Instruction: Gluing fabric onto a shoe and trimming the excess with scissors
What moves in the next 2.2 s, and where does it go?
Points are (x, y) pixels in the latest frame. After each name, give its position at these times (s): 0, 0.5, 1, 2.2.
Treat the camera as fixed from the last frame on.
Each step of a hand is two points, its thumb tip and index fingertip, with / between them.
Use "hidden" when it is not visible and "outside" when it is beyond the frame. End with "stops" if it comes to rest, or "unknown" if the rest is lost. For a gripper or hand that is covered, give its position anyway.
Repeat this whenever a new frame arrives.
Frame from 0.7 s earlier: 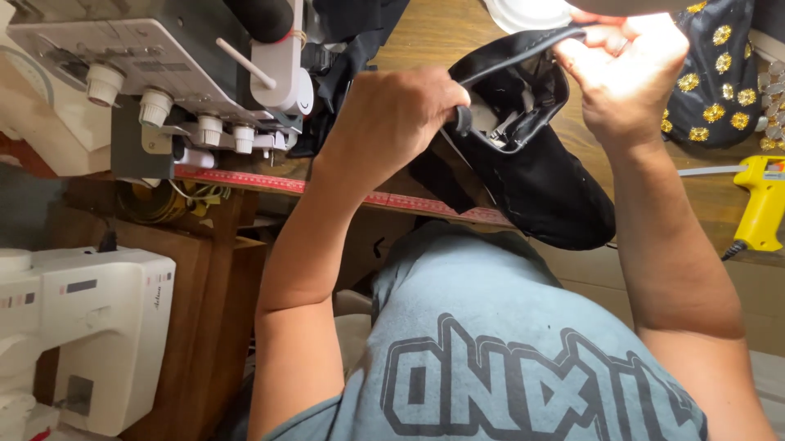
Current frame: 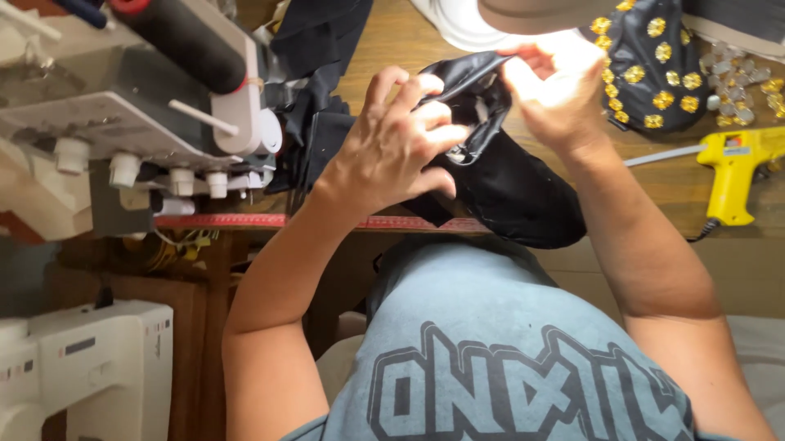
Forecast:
black fabric-covered shoe: (500, 162) (488, 158) (463, 157) (465, 152)
left hand: (463, 182)/(453, 137) (438, 126)/(429, 126) (467, 132)/(463, 110) (470, 183)/(455, 193)
right hand: (509, 59)/(504, 50) (506, 89)/(506, 76) (515, 75)/(522, 62) (485, 194)/(492, 201)

